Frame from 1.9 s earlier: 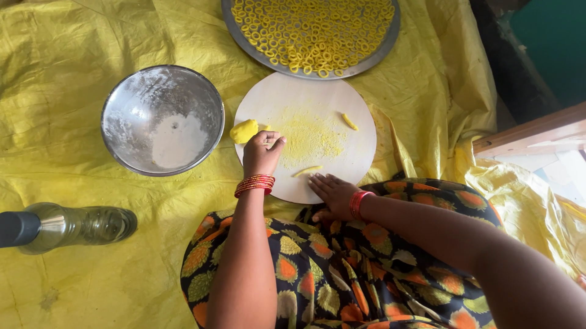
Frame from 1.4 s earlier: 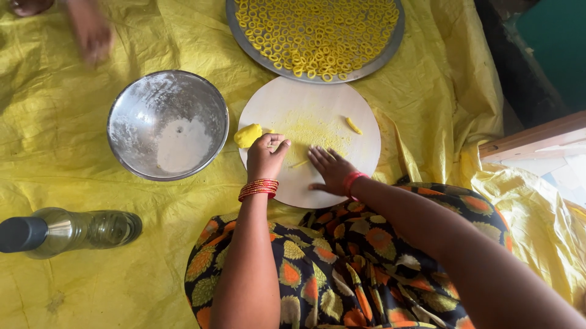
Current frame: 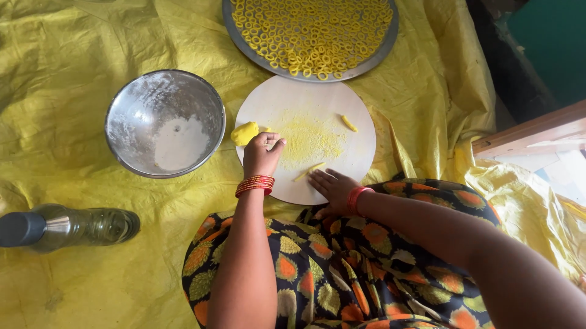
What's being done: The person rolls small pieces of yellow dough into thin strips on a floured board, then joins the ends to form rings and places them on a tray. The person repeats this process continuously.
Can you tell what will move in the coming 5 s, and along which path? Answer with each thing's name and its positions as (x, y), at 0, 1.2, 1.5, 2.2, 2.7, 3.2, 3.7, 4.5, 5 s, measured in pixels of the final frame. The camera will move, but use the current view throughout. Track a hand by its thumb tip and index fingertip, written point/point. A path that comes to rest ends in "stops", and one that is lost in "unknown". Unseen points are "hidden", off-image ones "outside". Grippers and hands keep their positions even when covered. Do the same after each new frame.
thin yellow dough strip: (309, 171) (310, 171) (307, 156) (303, 159) (303, 173) (301, 163) (299, 172) (288, 169) (285, 169)
left hand: (284, 140)/(277, 138) (286, 138)/(277, 135) (284, 138)/(275, 135) (285, 136)/(275, 134) (287, 137)/(278, 135) (287, 137)/(277, 134) (278, 155)/(278, 155) (273, 173)/(273, 173) (276, 169)/(274, 170)
right hand: (316, 217)/(310, 177) (301, 214)/(300, 177) (286, 194)/(289, 158) (277, 198)/(280, 162) (294, 221)/(285, 189) (275, 208)/(273, 178) (307, 205)/(304, 183) (298, 188)/(286, 172) (296, 183)/(287, 168)

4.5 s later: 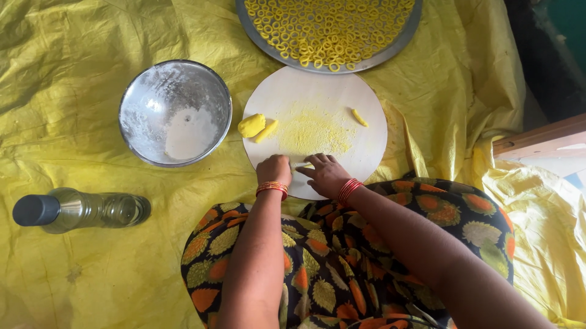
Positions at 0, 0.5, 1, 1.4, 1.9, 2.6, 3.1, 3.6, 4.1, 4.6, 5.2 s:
thin yellow dough strip: (299, 164) (297, 164) (300, 164) (300, 168) (298, 167) (308, 169) (307, 174) (301, 160) (304, 178) (307, 172) (305, 163)
left hand: (284, 167)/(285, 168) (288, 164)/(286, 165) (289, 160)/(288, 167) (301, 185)/(288, 167) (301, 196)/(290, 161) (280, 159)/(256, 134) (287, 154)/(265, 131) stops
right hand: (308, 184)/(297, 167) (307, 179)/(298, 163) (307, 180)/(300, 167) (309, 169)/(305, 159) (309, 170)/(305, 160) (292, 204)/(292, 173) (302, 209)/(293, 181) (298, 194)/(302, 157) (321, 182)/(324, 167) (328, 171)/(331, 167) (319, 189)/(313, 154)

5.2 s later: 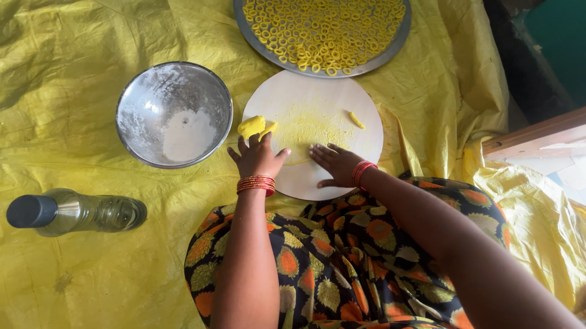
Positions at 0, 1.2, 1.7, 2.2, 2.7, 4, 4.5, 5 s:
thin yellow dough strip: (304, 162) (305, 177) (309, 158) (308, 166) (309, 157) (304, 158) (305, 173) (303, 174)
left hand: (288, 152)/(267, 132) (288, 154)/(266, 135) (286, 155)/(266, 136) (286, 155)/(265, 135) (286, 156)/(265, 136) (286, 156)/(265, 136) (286, 158)/(269, 136) (300, 157)/(295, 146)
right hand: (318, 187)/(311, 153) (324, 220)/(311, 184) (325, 176)/(322, 143) (327, 197)/(321, 165) (321, 179)/(321, 146) (311, 185)/(307, 150) (322, 174)/(318, 163) (312, 173)/(314, 171)

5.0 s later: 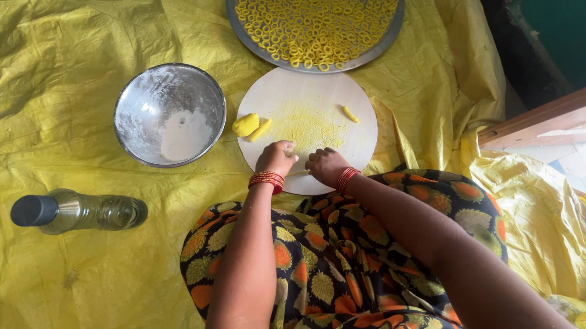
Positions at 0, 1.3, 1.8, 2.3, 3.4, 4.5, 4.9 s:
thin yellow dough strip: (301, 173) (305, 153) (311, 149) (312, 145) (308, 138) (309, 146) (308, 145)
left hand: (296, 157)/(292, 145) (302, 151)/(303, 157) (298, 159)/(293, 164) (299, 164)/(291, 155) (299, 135)/(294, 126) (305, 142)/(303, 134) (302, 142)/(303, 136)
right hand: (309, 172)/(312, 169) (306, 153)/(306, 147) (312, 145)/(310, 140) (318, 136)/(314, 134) (318, 136)/(316, 130) (313, 147)/(312, 136) (314, 146)/(310, 133)

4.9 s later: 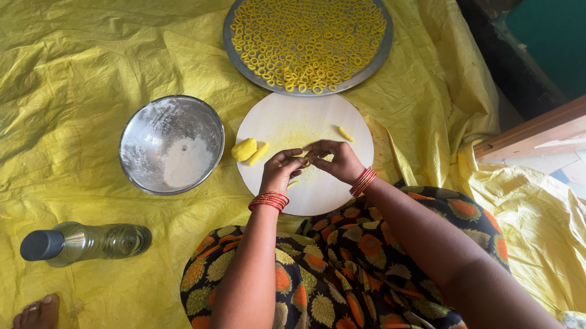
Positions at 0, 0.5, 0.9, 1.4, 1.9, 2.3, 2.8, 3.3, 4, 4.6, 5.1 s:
thin yellow dough strip: (306, 161) (306, 163) (305, 161) (307, 164) (307, 165) (305, 166) (307, 164) (308, 163) (298, 169) (294, 125) hidden
left hand: (301, 158)/(302, 152) (302, 159)/(302, 155) (298, 156)/(300, 153) (307, 161)/(307, 158) (305, 160)/(305, 163) (302, 158)/(304, 160) (299, 159)/(303, 156) (304, 162)/(304, 156) (293, 161)/(299, 163) (283, 108)/(288, 115) (282, 162)/(279, 163)
right hand: (312, 162)/(307, 149) (311, 159)/(306, 146) (311, 159)/(308, 152) (312, 159)/(308, 147) (310, 162)/(305, 148) (310, 163)/(305, 148) (311, 160)/(307, 147) (313, 159)/(309, 144) (311, 151)/(307, 144) (394, 84)/(387, 79) (407, 77)/(400, 71)

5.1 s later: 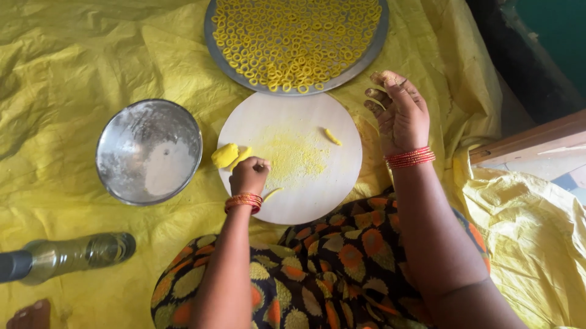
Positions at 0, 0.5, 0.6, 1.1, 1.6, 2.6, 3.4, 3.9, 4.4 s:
short yellow dough strip: (272, 194) (276, 178) (276, 174) (280, 158) (284, 156) (294, 170) stops
left hand: (270, 165)/(267, 166) (277, 176)/(279, 178) (277, 177)/(279, 180) (274, 148)/(274, 142) (276, 148)/(276, 142) (292, 166)/(297, 162) stops
right hand: (392, 82)/(386, 76) (372, 97)/(365, 91) (368, 100)/(361, 95) (294, 173)/(294, 153) (303, 148)/(300, 144) (299, 166)/(295, 157) (304, 167)/(288, 162) (297, 167)/(294, 157) (297, 170)/(290, 158)

